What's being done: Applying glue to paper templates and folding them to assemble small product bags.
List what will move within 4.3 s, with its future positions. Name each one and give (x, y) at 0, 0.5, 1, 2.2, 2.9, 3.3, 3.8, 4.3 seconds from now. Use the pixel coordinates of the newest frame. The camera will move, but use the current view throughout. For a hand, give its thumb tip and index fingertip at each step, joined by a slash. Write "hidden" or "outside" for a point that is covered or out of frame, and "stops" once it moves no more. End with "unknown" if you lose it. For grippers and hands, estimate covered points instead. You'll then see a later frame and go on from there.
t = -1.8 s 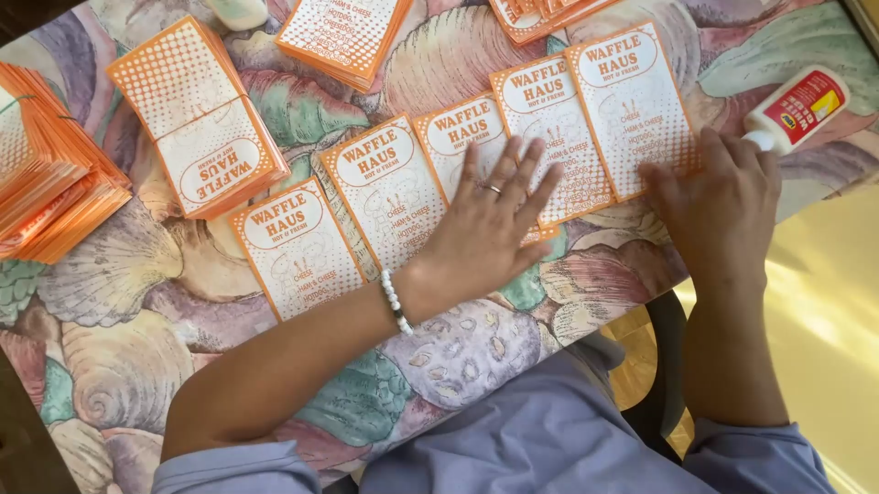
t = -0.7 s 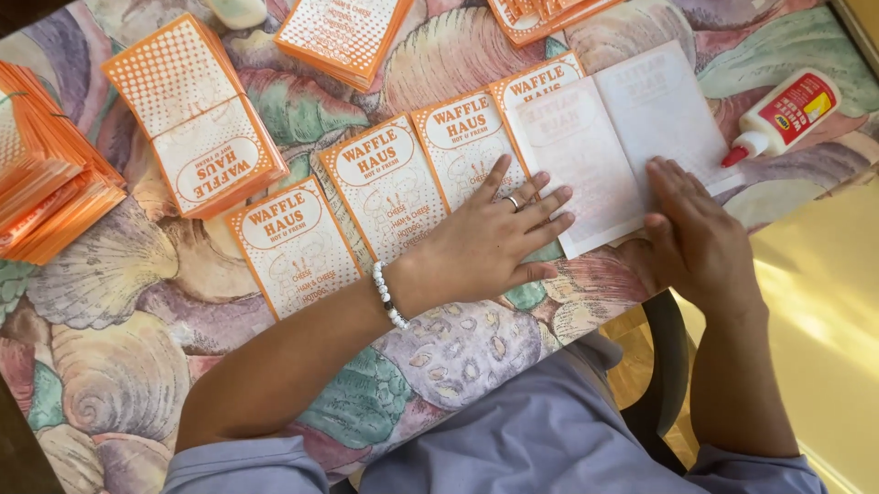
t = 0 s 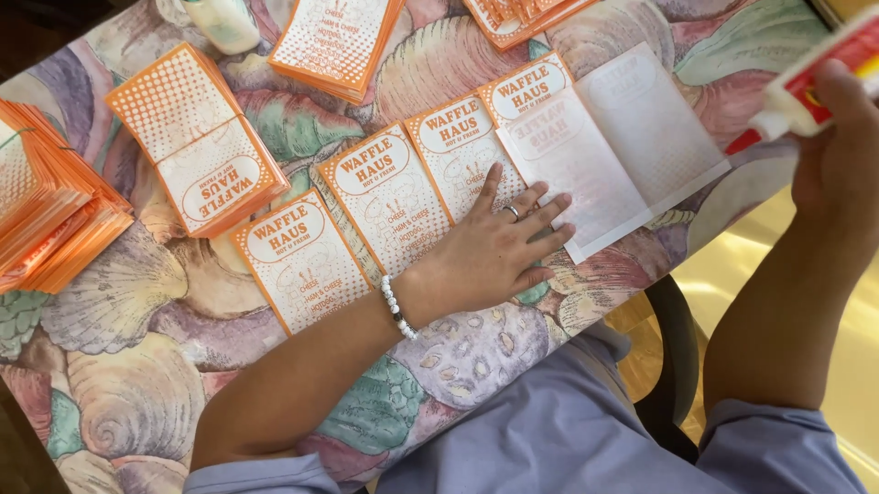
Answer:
white glue bottle with red nozzle: (821, 82) (667, 242) (670, 244) (675, 255) (699, 237) (718, 231) (746, 215) (777, 231)
left hand: (554, 274)/(571, 229) (551, 280)/(570, 251) (547, 280)/(568, 252) (545, 275)/(568, 251) (543, 273)/(567, 249) (541, 272)/(566, 248) (540, 267)/(566, 234) (546, 267)/(568, 221)
right hand: (820, 70)/(827, 55) (625, 244)/(676, 246) (641, 237)/(695, 256) (652, 245)/(723, 259) (687, 224)/(716, 252) (703, 220)/(756, 239) (735, 200)/(777, 217) (794, 216)/(830, 224)

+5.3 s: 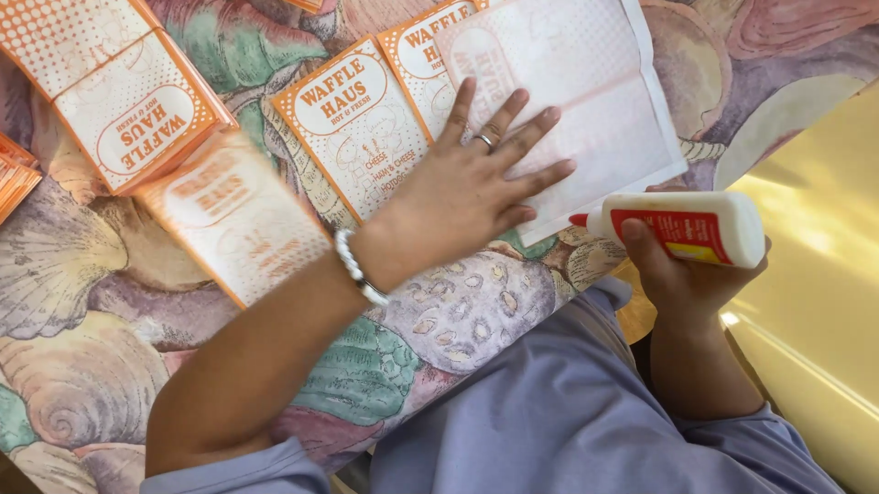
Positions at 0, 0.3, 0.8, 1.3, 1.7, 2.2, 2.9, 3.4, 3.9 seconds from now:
white glue bottle with red nozzle: (676, 228) (673, 227) (682, 225) (711, 216) (751, 194) (794, 164) (784, 173) (805, 160) (832, 55)
left hand: (543, 213)/(576, 162) (559, 228)/(581, 158) (553, 230)/(583, 158) stops
right hand: (630, 210)/(656, 217) (636, 211)/(662, 216) (652, 206)/(684, 229) (686, 197)/(732, 235) (724, 173)/(747, 190) (780, 136)/(813, 155) (774, 147)/(801, 144) (798, 130)/(808, 157) (867, 34)/(846, 44)

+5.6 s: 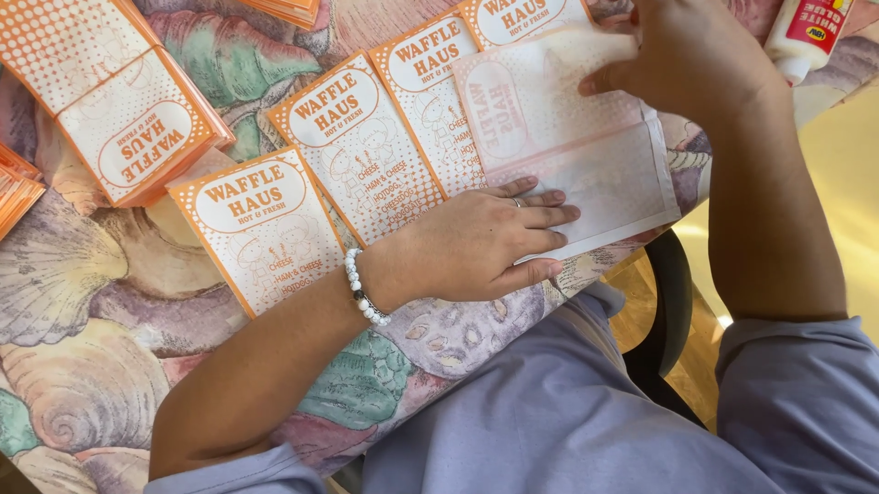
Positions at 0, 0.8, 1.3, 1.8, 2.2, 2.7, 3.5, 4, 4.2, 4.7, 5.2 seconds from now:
orange and white paper bag template: (566, 144) (591, 196) (597, 202) (606, 216) (588, 240) (604, 237) (666, 177) (439, 118) (391, 133) (240, 135) (265, 228)
left hand: (557, 273)/(561, 246) (561, 231)/(588, 176) (548, 241)/(557, 196) (666, 255)/(639, 234) (807, 363)/(739, 342) (542, 217)/(558, 187) (405, 306)/(406, 302) (390, 150)/(353, 104) (325, 133)/(307, 109) (111, 136)/(83, 104) (113, 233)/(87, 228)
right hand: (589, 87)/(610, 17) (660, 246)/(650, 210) (660, 242)/(714, 165) (654, 193)/(776, 137) (446, 258)/(406, 222) (666, 227)/(724, 162) (710, 176)/(776, 95) (491, 128)/(486, 52) (446, 132)/outside (377, 7)/outside (417, 51)/outside

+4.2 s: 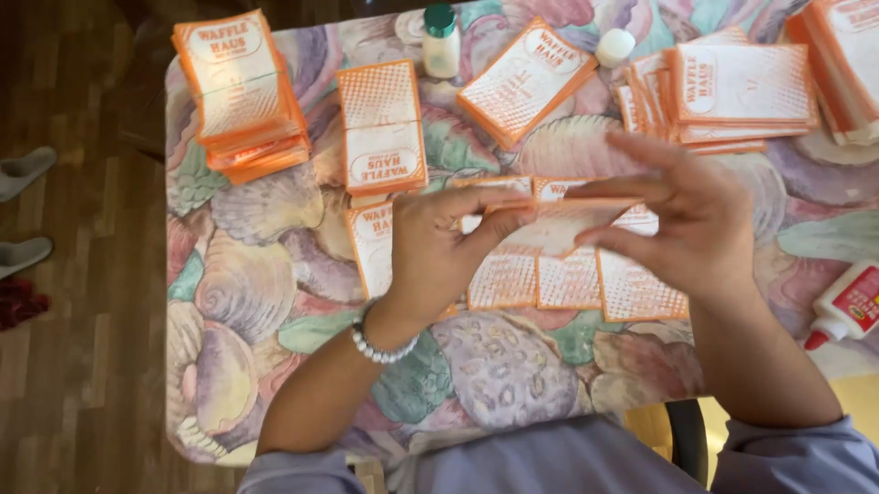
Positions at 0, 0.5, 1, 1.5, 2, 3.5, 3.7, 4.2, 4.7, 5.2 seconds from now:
orange and white paper bag template: (566, 224) (529, 199) (536, 230) (538, 231) (516, 193) (540, 176) (542, 175) (582, 270) (540, 351) (557, 337)
left hand: (527, 208)/(525, 195) (477, 177)/(475, 163) (470, 210)/(469, 205) (490, 216)/(485, 212) (425, 159)/(408, 150) (450, 159)/(439, 150) (435, 150)/(437, 149) (469, 247)/(466, 269) (508, 393)/(517, 344) (529, 410)/(528, 356)
right hand: (579, 235)/(610, 136) (582, 171)/(652, 67) (596, 198)/(677, 96) (568, 220)/(612, 159) (571, 224)/(604, 85) (634, 138)/(724, 37) (638, 136)/(723, 37) (636, 195)/(640, 182) (545, 356)/(538, 313) (648, 388)/(667, 333)

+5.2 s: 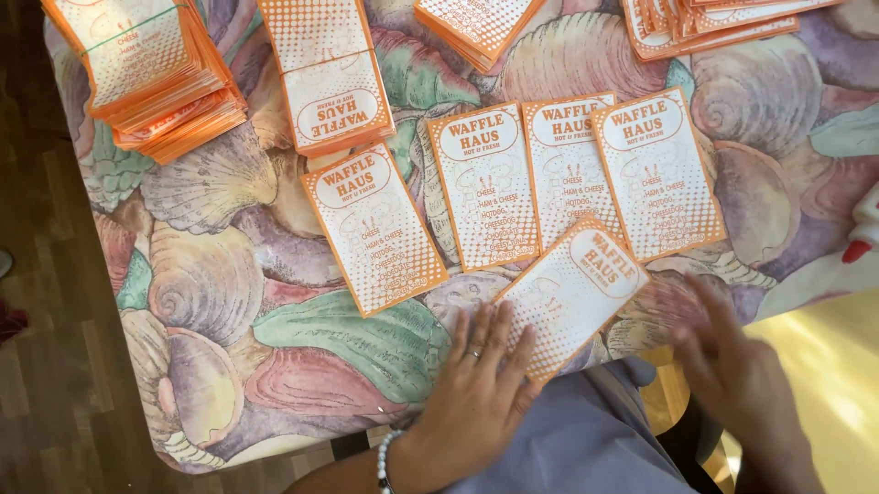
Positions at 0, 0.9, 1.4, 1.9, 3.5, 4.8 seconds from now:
white glue bottle with red nozzle: (868, 220) (868, 220) (868, 220) (868, 220) outside (651, 329)
orange and white paper bag template: (566, 299) (788, 181) stops
orange and white paper bag template: (659, 174) (659, 174) (676, 163) (680, 222) (631, 227) (610, 222)
left hand: (544, 388)/(537, 328) (578, 388)/(580, 355) (528, 284)/(534, 266) (536, 252)/(569, 215) (542, 316)/(569, 286) (533, 324)/(565, 304)
right hand: (670, 339)/(686, 276) (860, 140)/(878, 125) (675, 206)/(722, 158) (607, 306)/(638, 221) outside (614, 300)/(653, 298)

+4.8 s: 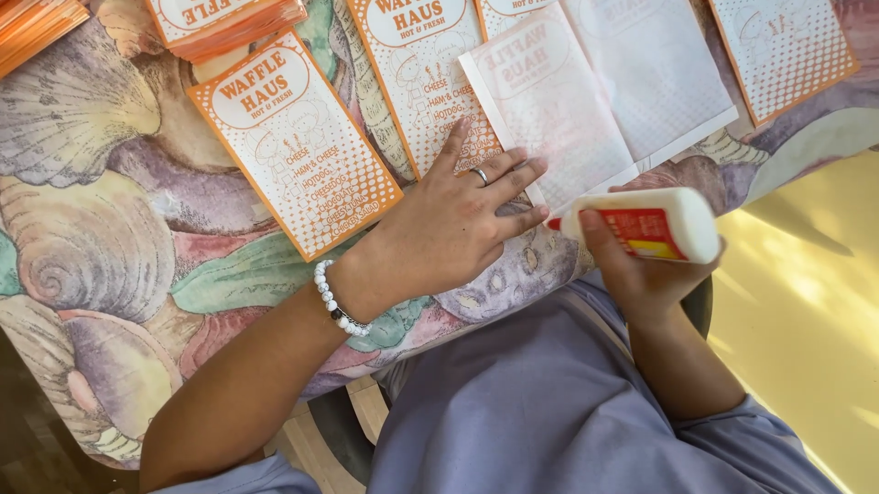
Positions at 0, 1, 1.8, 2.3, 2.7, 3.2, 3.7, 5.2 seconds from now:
white glue bottle with red nozzle: (643, 226) (681, 205) (712, 194) (764, 168) (819, 194) (832, 201) (823, 203) (645, 253)
orange and white paper bag template: (599, 85) (592, 89) (595, 90) (601, 91) (636, 132) (568, 93) (578, 90) (553, 129)
left hand: (510, 243)/(544, 214) (511, 236)/(543, 212) (509, 236)/(543, 212) (508, 238)/(543, 212) (545, 264)/(598, 223) (517, 226)/(546, 186) (500, 217)/(549, 184) (537, 244)/(562, 170)
right hand: (598, 203)/(642, 194) (643, 178)/(677, 194) (682, 161)/(714, 186) (729, 150)/(780, 176) (806, 177)/(853, 196) (844, 182)/(857, 197) (819, 182)/(839, 191) (609, 233)/(679, 231)

